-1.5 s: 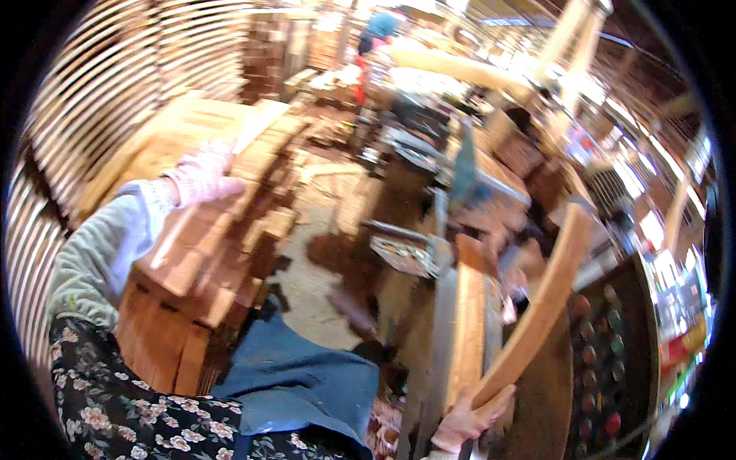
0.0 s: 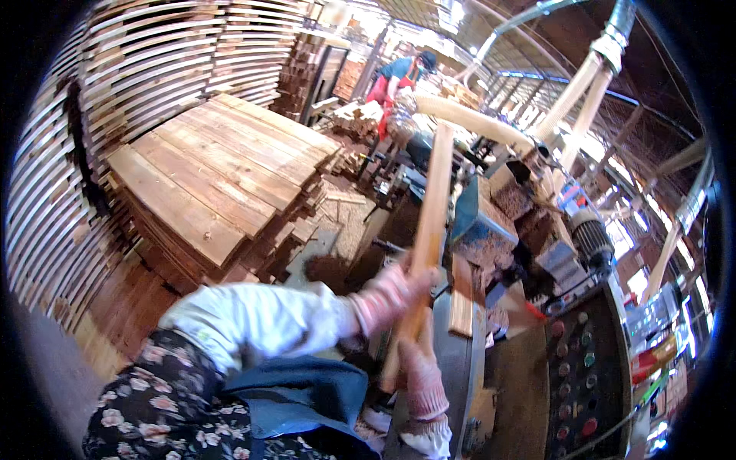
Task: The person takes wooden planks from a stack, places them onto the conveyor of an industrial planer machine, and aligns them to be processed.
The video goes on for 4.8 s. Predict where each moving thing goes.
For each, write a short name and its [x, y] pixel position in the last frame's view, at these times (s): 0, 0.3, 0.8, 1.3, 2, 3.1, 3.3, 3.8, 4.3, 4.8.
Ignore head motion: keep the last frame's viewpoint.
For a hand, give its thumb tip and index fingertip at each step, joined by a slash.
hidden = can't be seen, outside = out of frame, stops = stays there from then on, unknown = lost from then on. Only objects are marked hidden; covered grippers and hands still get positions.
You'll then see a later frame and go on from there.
wooden plank: [429, 236] [453, 398] [505, 273] [454, 368] [471, 310] hidden hidden hidden hidden hidden
wooden plank: [420, 247] [439, 393] [466, 295] hidden hidden hidden hidden hidden hidden hidden
wooden plank: [173, 207] [173, 207] [162, 205] [162, 190] [305, 230] [514, 256] [476, 288] [461, 340] [459, 288] [459, 288]
wooden plank: [198, 184] [198, 184] [198, 184] [198, 184] [297, 238] [463, 289] [463, 289] [463, 289] hidden hidden
wooden plank: [219, 167] [219, 167] [219, 167] [219, 167] [219, 167] [224, 169] [217, 165] [235, 154] [396, 232] [477, 393]
wooden plank: [238, 149] [238, 149] [238, 149] [238, 149] [238, 149] [238, 149] [238, 149] [238, 149] [375, 222] [447, 383]
left hand: [431, 280]/[423, 263] [382, 343]/[396, 282] [137, 190]/[142, 190] [136, 172]/[141, 172] [281, 215]/[286, 212] [209, 142]/[205, 145] [204, 142]/[204, 139] [215, 129]/[214, 129] [403, 245]/[394, 246] [355, 163]/[358, 139]
right hand: [405, 343]/[431, 319] outside/[452, 453] [453, 341]/[493, 333] [413, 444]/[454, 427] [416, 339]/[438, 317] [468, 327]/[500, 321] [438, 378]/[474, 364] [434, 413]/[450, 397] [392, 353]/[435, 311] outside

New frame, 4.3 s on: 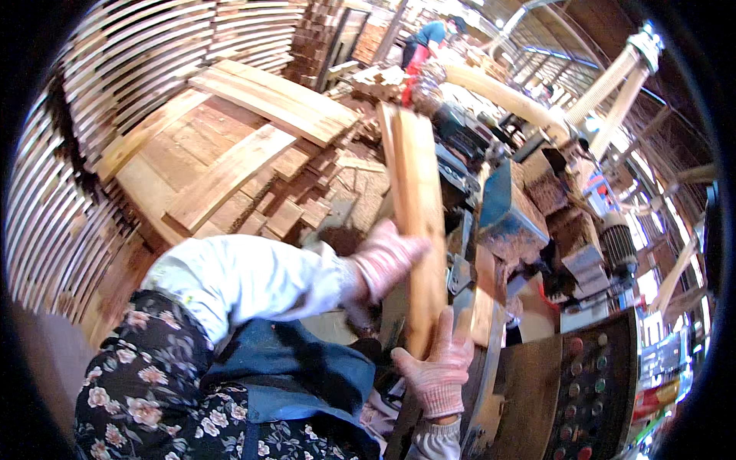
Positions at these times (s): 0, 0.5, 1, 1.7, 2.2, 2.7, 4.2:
wooden plank: [422, 224] [488, 397] [518, 260] [490, 314] [501, 299] hidden hidden
wooden plank: [398, 207] [458, 382] [458, 382] hidden hidden hidden hidden
wooden plank: [262, 107] [262, 107] [262, 107] [275, 163] [435, 294] [468, 360] hidden
wooden plank: [287, 92] [287, 92] [307, 117] [292, 145] [454, 292] [507, 360] [490, 315]
wooden plank: [230, 176] [230, 176] [230, 176] [230, 176] [230, 176] [282, 149] [414, 219]
wooden plank: [149, 132] [149, 132] [149, 132] [149, 132] [149, 132] [149, 132] [397, 217]
left hand: [430, 242]/[417, 238] [377, 137]/[381, 108] [305, 121]/[292, 104] [207, 173]/[241, 114] [429, 335]/[476, 333] [325, 194]/[343, 147] [405, 238]/[404, 235]
right hand: [406, 356]/[457, 316] outside [465, 338]/[503, 334] [452, 378]/[466, 367] [418, 409]/[464, 380] [436, 437]/[482, 433] [435, 340]/[453, 316]

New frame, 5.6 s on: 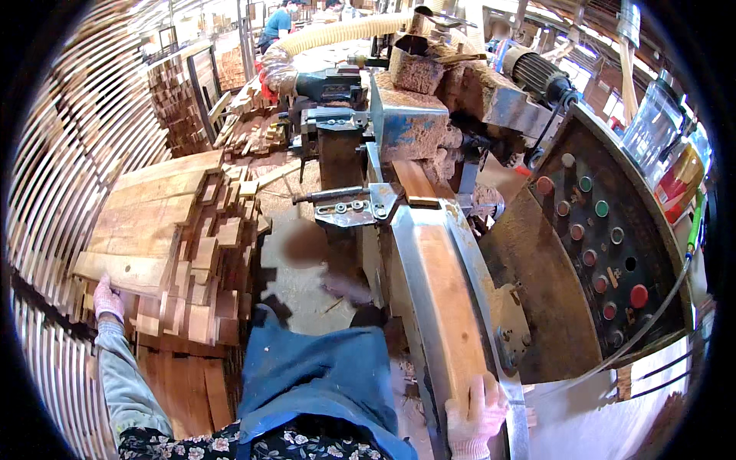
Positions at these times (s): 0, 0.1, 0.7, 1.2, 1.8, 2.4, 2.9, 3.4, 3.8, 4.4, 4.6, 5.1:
wooden plank: [450, 310] [452, 289] [406, 210] [406, 210] hidden hidden hidden hidden hidden hidden hidden hidden
wooden plank: [121, 273] [123, 269] [328, 227] [481, 289] [433, 167] [436, 221] [372, 194] hidden hidden hidden hidden hidden
wooden plank: [132, 242] [132, 242] [308, 237] [444, 304] [419, 200] hidden hidden hidden hidden hidden hidden hidden
wooden plank: [144, 215] [144, 215] [144, 215] [144, 215] [145, 238] [155, 220] [233, 190] [451, 308] [486, 226] [438, 281] [438, 262] [400, 189]
wooden plank: [155, 193] [155, 193] [155, 193] [155, 193] [155, 193] [155, 193] [246, 202] [391, 300] [361, 162] [361, 162] [361, 162] hidden
wooden plank: [163, 176] [163, 176] [163, 176] [163, 176] [163, 176] [163, 176] [163, 176] [163, 176] [163, 176] [163, 176] [191, 230] [269, 235]
wooden plank: [173, 164] [173, 164] [173, 164] [173, 164] [173, 164] [173, 164] [173, 164] [173, 164] [171, 170] [174, 214] [183, 213] [242, 223]
left hand: [103, 269]/[107, 267] [107, 266]/[112, 265] [349, 254]/[348, 256] [294, 266]/[295, 243] [121, 232]/[127, 233] [134, 211]/[136, 212] [230, 188]/[242, 190] [399, 266]/[397, 249] [195, 164]/[186, 148] [162, 230]/[152, 197] [155, 267]/[148, 219] [254, 246]/[278, 202]
right hand: [453, 401]/[473, 375] [455, 379]/[467, 359] [384, 343]/[406, 283] [467, 392]/[507, 362] [434, 256]/[462, 228] [448, 305]/[459, 283] [308, 301]/[309, 228] [455, 400]/[494, 370] [473, 329]/[516, 306] [451, 379]/[483, 351] [456, 353]/[476, 325] [389, 276]/[390, 222]

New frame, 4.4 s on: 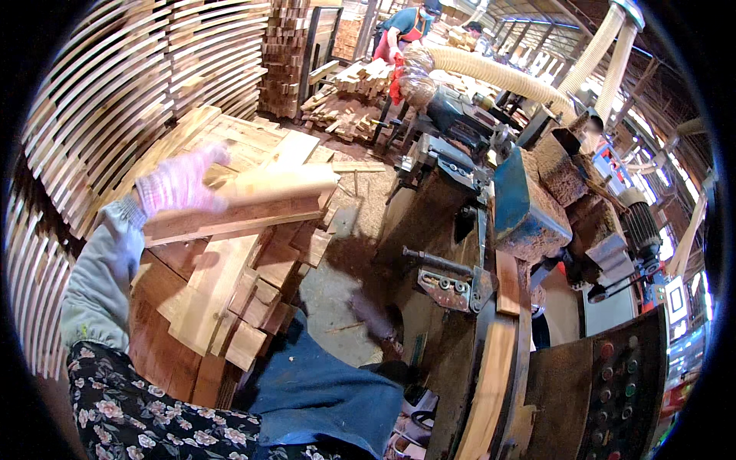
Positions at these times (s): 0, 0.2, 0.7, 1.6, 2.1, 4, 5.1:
wooden plank: [489, 385] [497, 369] [511, 302] hidden hidden hidden hidden
wooden plank: [239, 221] [259, 217] [350, 267] [507, 322] hidden hidden hidden
wooden plank: [247, 192] [258, 193] [349, 270] [575, 306] [500, 334] hidden hidden
wooden plank: [228, 259] [228, 259] [228, 259] [228, 259] [225, 235] [562, 329] [512, 329]
wooden plank: hidden hidden hidden hidden hidden [130, 279] [187, 241]
wooden plank: hidden hidden hidden hidden hidden [150, 243] [187, 269]
left hand: [224, 206]/[224, 153] [195, 242]/[209, 177] [348, 297]/[404, 266] [287, 146]/[283, 142] [239, 231]/[224, 189] [91, 249]/[115, 236] [139, 224]/[151, 215]
right hand: outside/[489, 449] [466, 442]/[494, 427] [455, 368]/[488, 328] [495, 391]/[540, 390] [461, 427]/[501, 409] [482, 420]/[521, 413] [486, 384]/[499, 376]

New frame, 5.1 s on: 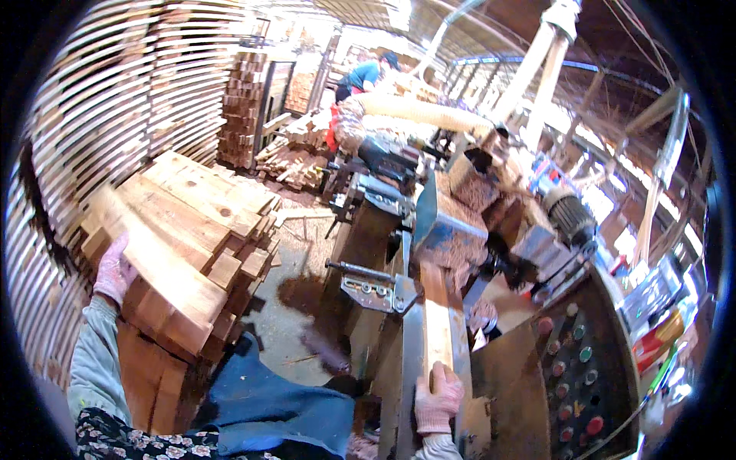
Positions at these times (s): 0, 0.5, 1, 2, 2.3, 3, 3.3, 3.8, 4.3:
wooden plank: [437, 322] [433, 302] hidden hidden hidden hidden hidden hidden hidden
wooden plank: [158, 255] [401, 335] [482, 341] [433, 345] [424, 290] [422, 264] hidden hidden hidden
wooden plank: [155, 282] [392, 339] [435, 348] hidden hidden hidden hidden hidden hidden
wooden plank: [167, 233] [167, 233] [167, 233] [170, 216] [211, 220] [447, 422] [473, 331] [435, 329] [436, 329]
wooden plank: [175, 213] [175, 213] [175, 213] [175, 213] [210, 232] [425, 415] [430, 334] hidden hidden
wooden plank: [198, 195] [198, 195] [198, 195] [198, 195] [198, 195] [198, 195] [198, 195] [220, 231] [231, 234]
wooden plank: [216, 181] [216, 181] [216, 181] [216, 181] [216, 181] [216, 181] [209, 184] [218, 212] [225, 220]
left hand: [120, 236]/[129, 233] [402, 354]/[397, 352] [170, 240]/[166, 226] [152, 200]/[154, 201] [201, 210]/[206, 209] [376, 325]/[383, 292] [214, 189]/[214, 170] [195, 221]/[199, 199] [172, 252]/[184, 203]
right hand: [426, 380]/[437, 370] [394, 439]/[433, 403] [430, 424]/[473, 415] [423, 420]/[432, 410] [409, 342]/[418, 324] outside [433, 410]/[475, 391] [412, 409]/[450, 385] [421, 393]/[436, 378]

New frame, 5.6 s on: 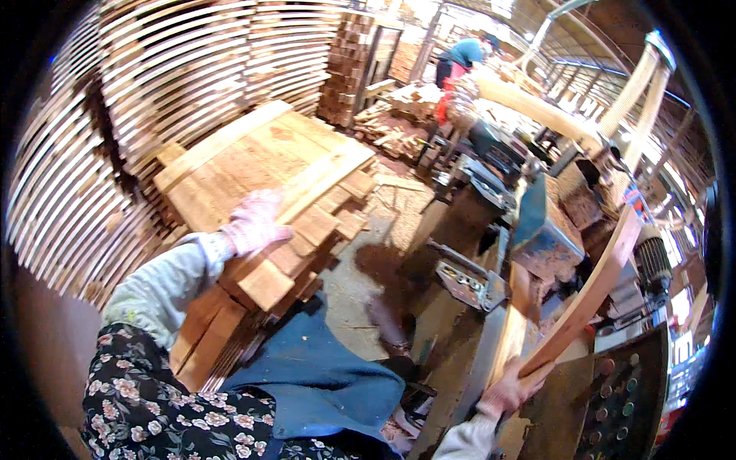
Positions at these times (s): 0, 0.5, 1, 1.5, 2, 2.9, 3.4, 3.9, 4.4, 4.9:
wooden plank: [589, 290] [484, 398] [516, 321] hidden hidden hidden hidden hidden hidden hidden
wooden plank: [301, 195] [236, 124] [260, 169] [509, 378] [579, 327] [513, 360] [519, 322] [519, 322] hidden hidden
wooden plank: [221, 144] [220, 124] [264, 179] [492, 371] [513, 331] [513, 331] hidden hidden hidden hidden
wooden plank: hidden [230, 248] [230, 248] [230, 248] [230, 248] [254, 216] [438, 297] [526, 407] [545, 287] [483, 394]
wooden plank: hidden [256, 224] [256, 224] [256, 224] [256, 224] [236, 223] [427, 303] [517, 294] stops
wooden plank: hidden [277, 197] [277, 197] [277, 197] [277, 197] [277, 197] [277, 197] [277, 197] [265, 186] [270, 171]
left hand: [286, 233]/[278, 193] [203, 158]/[199, 134] [248, 165]/[257, 172] [466, 393]/[476, 341] [176, 202]/[167, 206] [202, 182]/[208, 182] [443, 307]/[442, 301] [373, 245]/[372, 222] [249, 163]/[248, 165] [252, 148]/[255, 147]
right hand: [518, 359]/[552, 362] outside [492, 361]/[504, 356] outside/[479, 443] [489, 395]/[530, 395] [458, 425]/[480, 413] [410, 418]/[460, 379] outside [495, 370]/[530, 362] outside/[463, 458]

